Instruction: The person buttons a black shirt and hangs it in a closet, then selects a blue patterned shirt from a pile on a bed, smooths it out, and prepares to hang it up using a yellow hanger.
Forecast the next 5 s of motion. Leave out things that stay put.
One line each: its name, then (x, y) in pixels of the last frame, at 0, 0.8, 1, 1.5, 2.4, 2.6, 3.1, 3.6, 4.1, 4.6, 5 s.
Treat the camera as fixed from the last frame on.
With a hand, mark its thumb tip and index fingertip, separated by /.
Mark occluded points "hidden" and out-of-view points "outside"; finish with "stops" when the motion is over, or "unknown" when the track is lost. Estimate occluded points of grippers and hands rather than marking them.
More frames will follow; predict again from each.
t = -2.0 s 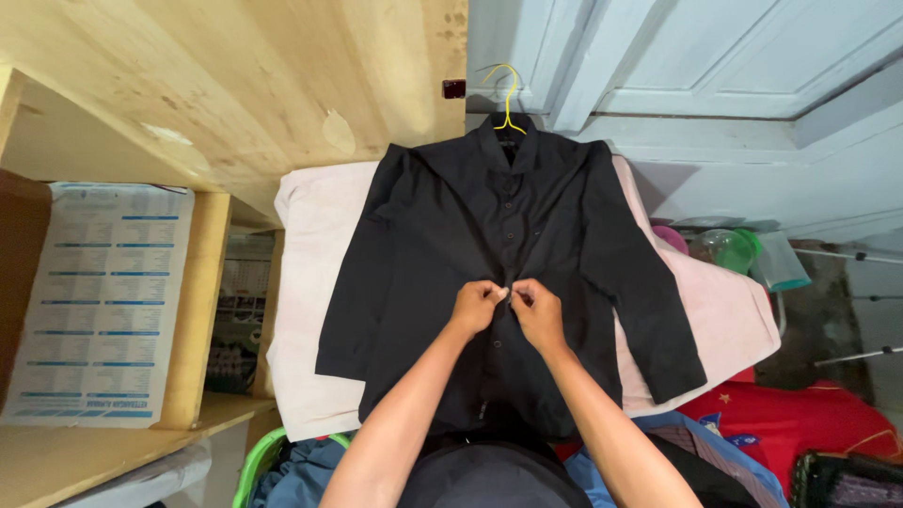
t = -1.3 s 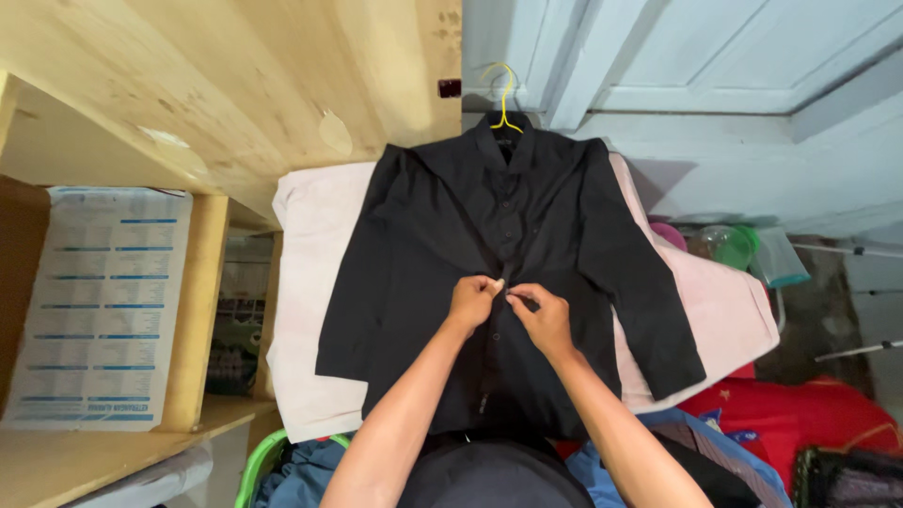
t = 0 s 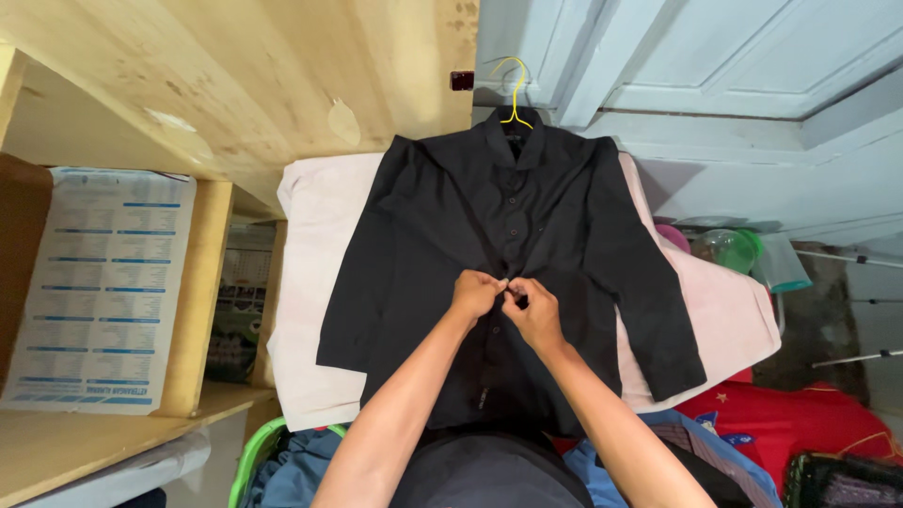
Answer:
left hand: (504, 281)/(498, 287) (501, 290)/(506, 296) (501, 293)/(505, 297) (502, 281)/(507, 289) (508, 283)/(508, 285) (508, 283)/(508, 283) (508, 278)/(500, 277) (511, 280)/(507, 282) (509, 281)/(507, 280) (487, 293)/(471, 292) (442, 405)/(432, 381)
right hand: (506, 294)/(511, 285) (501, 296)/(510, 289) (503, 295)/(513, 292) (508, 285)/(507, 278) (518, 288)/(518, 284) (517, 290)/(519, 290) (521, 286)/(519, 285) (521, 286)/(522, 286) (521, 286)/(516, 285) (524, 325)/(538, 308) (522, 424)/(519, 386)

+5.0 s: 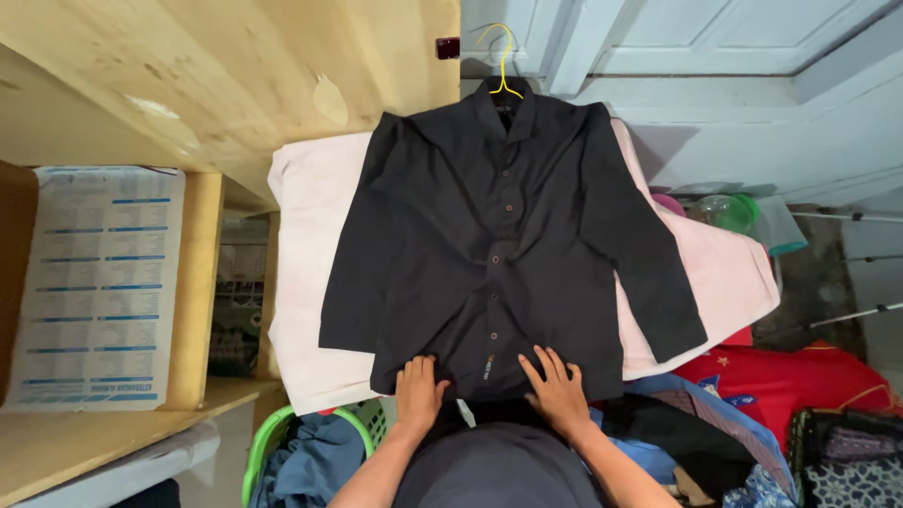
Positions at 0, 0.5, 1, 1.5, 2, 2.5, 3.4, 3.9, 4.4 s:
left hand: (446, 380)/(435, 357) (437, 413)/(432, 409) (389, 344)/(384, 345) (335, 313)/(311, 313) (296, 278)/(290, 281) (306, 241)/(288, 238) (390, 232)/(375, 243) (416, 172)/(397, 151) (442, 144)/(433, 137)
right hand: (526, 393)/(521, 357) (539, 414)/(535, 393) (604, 352)/(617, 355) (681, 329)/(688, 331) (704, 254)/(712, 268) (726, 234)/(748, 228) (577, 141)/(576, 120) (554, 142)/(553, 135) (563, 133)/(562, 125)

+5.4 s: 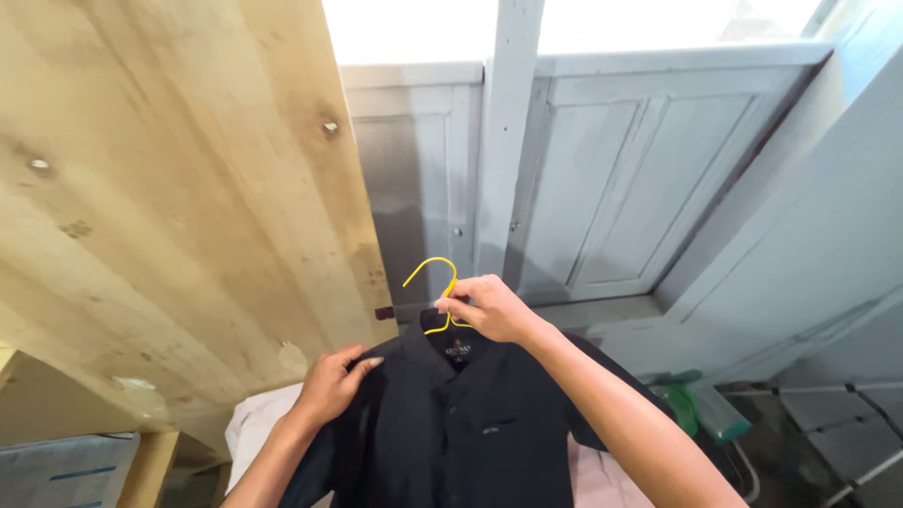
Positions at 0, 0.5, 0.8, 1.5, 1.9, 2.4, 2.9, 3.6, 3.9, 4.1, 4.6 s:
black long-sleeved shirt: (459, 437) (438, 479) outside outside outside outside outside hidden hidden hidden hidden
yellow wire hanger: (449, 301) (415, 318) (391, 345) (173, 473) outside hidden hidden hidden hidden hidden hidden
left hand: (376, 362)/(373, 357) (323, 428)/(313, 401) (272, 446)/(268, 432) outside outside outside unknown
right hand: (439, 306)/(443, 308) (402, 312)/(411, 318) (436, 343)/(425, 310) (381, 483)/(390, 456) outside/(222, 484) outside outside outside unknown

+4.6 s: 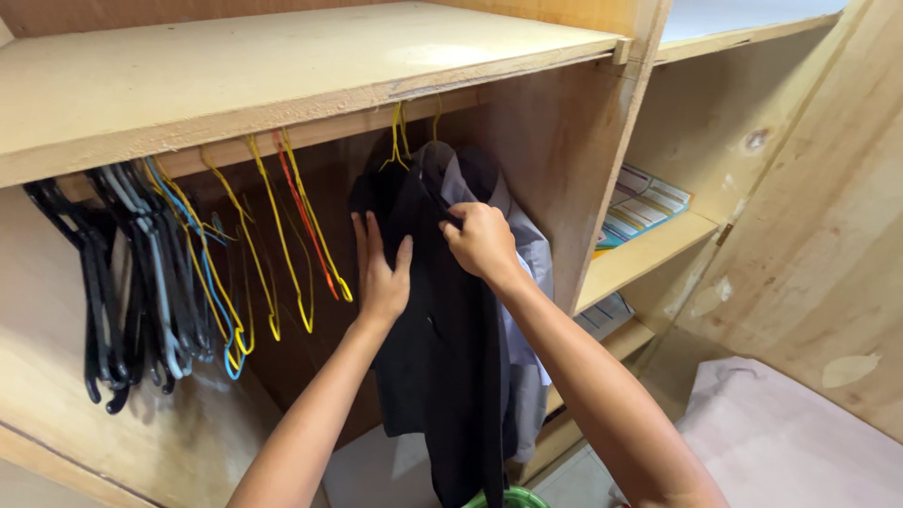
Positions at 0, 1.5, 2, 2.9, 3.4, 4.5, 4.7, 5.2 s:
black long-sleeved shirt: (435, 332) (438, 355) (438, 355) hidden hidden hidden hidden hidden
yellow wire hanger: (395, 141) (393, 181) (393, 181) hidden hidden hidden hidden hidden
left hand: (409, 240)/(367, 212) (438, 238)/(435, 210) (688, 380)/(687, 329) outside unknown
right hand: (443, 224)/(452, 212) (441, 259)/(445, 219) (667, 376)/(682, 333) outside unknown

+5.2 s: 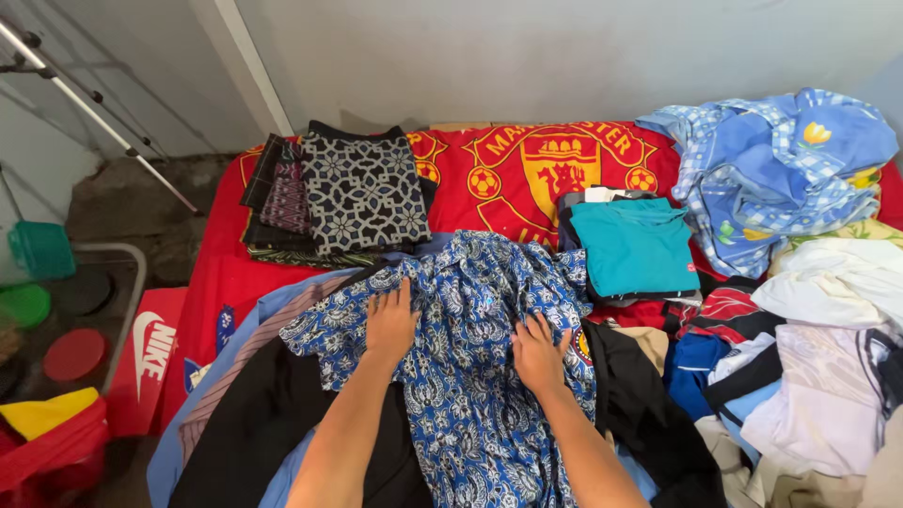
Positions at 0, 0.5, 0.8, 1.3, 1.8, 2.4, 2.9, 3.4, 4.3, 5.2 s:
blue patterned shirt: (473, 360) (466, 394) (449, 415) (413, 495) outside outside hidden hidden hidden hidden
left hand: (417, 313)/(404, 280) (397, 315)/(392, 303) (389, 336)/(377, 343) (377, 502)/(353, 503) outside unknown
right hand: (515, 336)/(518, 324) (519, 350)/(521, 333) (521, 374)/(523, 359) (487, 461)/(485, 420) outside/(412, 505) outside unknown

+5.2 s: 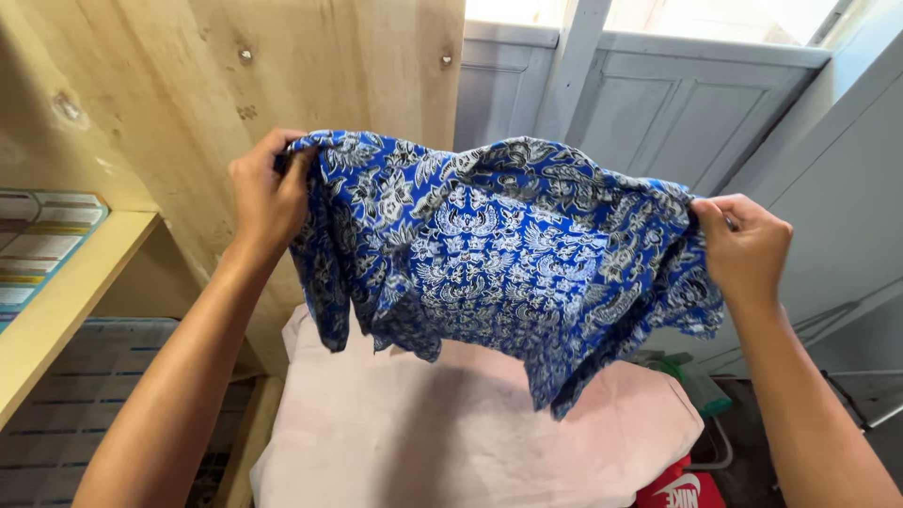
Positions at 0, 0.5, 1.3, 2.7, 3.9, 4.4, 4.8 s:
blue patterned shirt: (494, 261) (500, 337) (463, 392) (461, 398) (463, 413) (459, 412) (468, 413)
left hand: (307, 145)/(311, 142) (269, 212)/(286, 211) (390, 316)/(383, 312) (383, 440)/(376, 447) outside (369, 480)/(364, 487) (377, 488)/(369, 492)
right hand: (696, 199)/(702, 205) (798, 308)/(782, 311) (556, 326)/(560, 324) (514, 422)/(521, 421) outside (553, 476)/(561, 484) (582, 459)/(584, 475)

